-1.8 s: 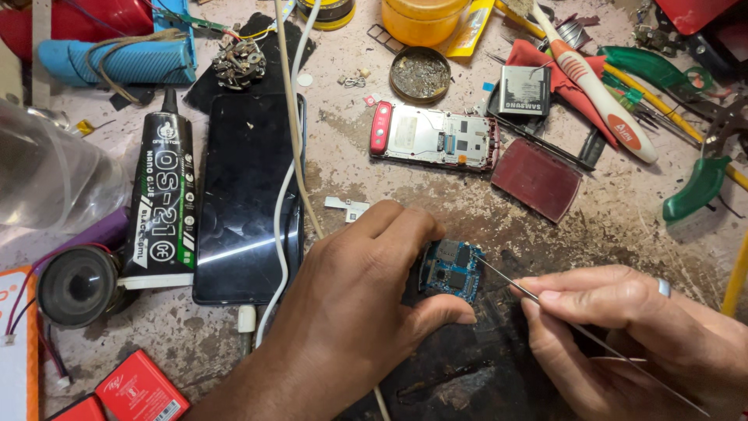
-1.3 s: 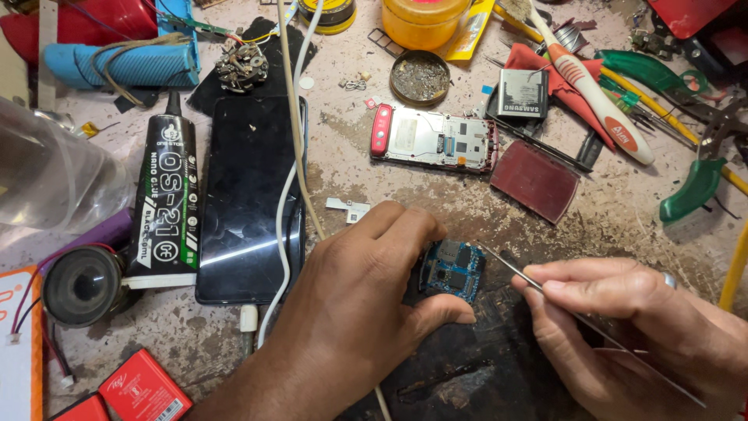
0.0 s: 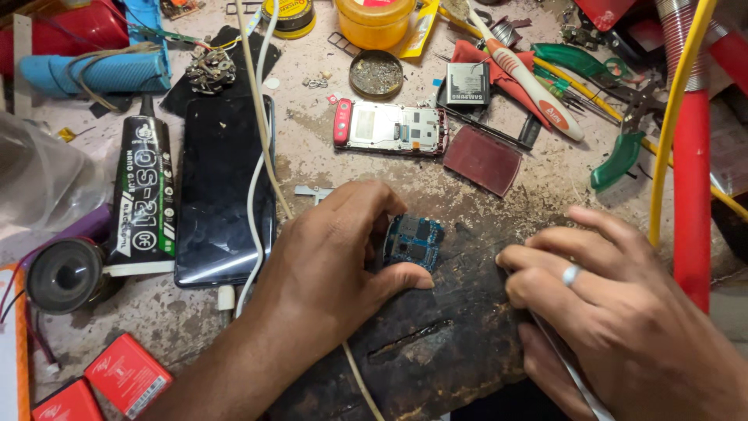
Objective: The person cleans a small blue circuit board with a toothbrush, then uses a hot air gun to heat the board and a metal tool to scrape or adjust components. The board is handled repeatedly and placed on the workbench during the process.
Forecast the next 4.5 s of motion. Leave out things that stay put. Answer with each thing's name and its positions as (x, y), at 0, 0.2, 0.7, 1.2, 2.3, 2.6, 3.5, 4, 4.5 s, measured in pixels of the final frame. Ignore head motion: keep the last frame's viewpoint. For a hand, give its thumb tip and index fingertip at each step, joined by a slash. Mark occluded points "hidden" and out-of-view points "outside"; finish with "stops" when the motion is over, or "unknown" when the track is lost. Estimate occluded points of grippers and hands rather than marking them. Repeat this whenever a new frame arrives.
small blue circuit board: (414, 242) (418, 242) (421, 242) (423, 241) (431, 254) stops
long metal tweezers: (563, 357) (562, 324) (559, 231) (633, 227) (546, 226) (610, 254) (554, 297) (561, 297) (555, 304)
left hand: (428, 286)/(396, 211) (435, 280)/(400, 208) (436, 281)/(401, 210) (433, 282)/(412, 210) (474, 285)/(466, 207) (448, 233)/(447, 212) (441, 298)/(418, 218) stops
right hand: (537, 338)/(522, 296) (531, 333)/(510, 284) (600, 223)/(558, 208) (513, 222)/(524, 197) (525, 235)/(505, 213) (563, 227)/(541, 205) (505, 285)/(528, 263) (514, 284)/(531, 267) (512, 292)/(528, 271)

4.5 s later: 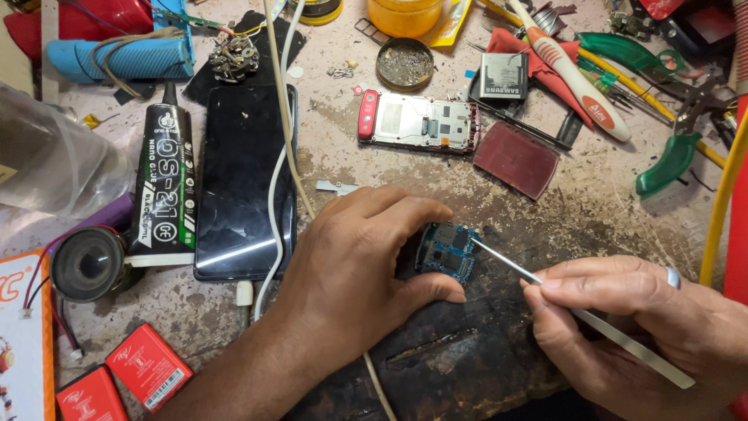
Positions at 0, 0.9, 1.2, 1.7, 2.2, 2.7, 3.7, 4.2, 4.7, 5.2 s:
small blue circuit board: (448, 251) (445, 251) (444, 252) (444, 252) (443, 251) (444, 251) (446, 250) (446, 251) (450, 250) (481, 267)
long metal tweezers: (582, 312) (565, 311) (565, 312) (558, 314) (559, 315) (563, 312) (564, 312) (568, 314) (607, 303) (589, 257)
left hand: (462, 301)/(443, 217) (462, 300)/(437, 222) (462, 300)/(438, 221) (459, 301)/(436, 221) (460, 302)/(434, 219) (460, 300)/(437, 216) (460, 300)/(439, 213) (461, 300)/(438, 216) (462, 298)/(441, 212) (476, 323)/(478, 204)
right hand: (535, 297)/(555, 277) (523, 301)/(539, 278) (522, 302)/(539, 277) (522, 307)/(534, 280) (521, 306)/(534, 278) (524, 304)/(537, 276) (528, 321)/(533, 288) (529, 318)/(535, 283) (566, 274)/(587, 260) (532, 273)/(539, 245)

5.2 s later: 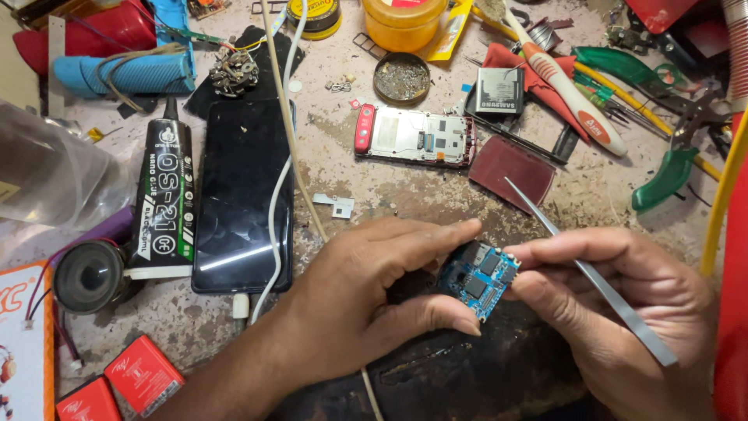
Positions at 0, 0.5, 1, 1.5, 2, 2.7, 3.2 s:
small blue circuit board: (479, 278) (480, 271) (478, 273) (457, 263) (454, 261) stops
long metal tweezers: (588, 269) (595, 277) (596, 284) (634, 280) (616, 319) (612, 322) (609, 341)
left hand: (472, 335)/(475, 216) (471, 317)/(433, 160) (481, 332)/(435, 151) (447, 305)/(436, 168) (445, 307)/(430, 175) stops
right hand: (530, 284)/(538, 256) (538, 289)/(547, 266) (537, 296)/(547, 272) (613, 267)/(595, 249) (600, 317)/(621, 302) (605, 301)/(572, 300) (615, 312)/(583, 309)

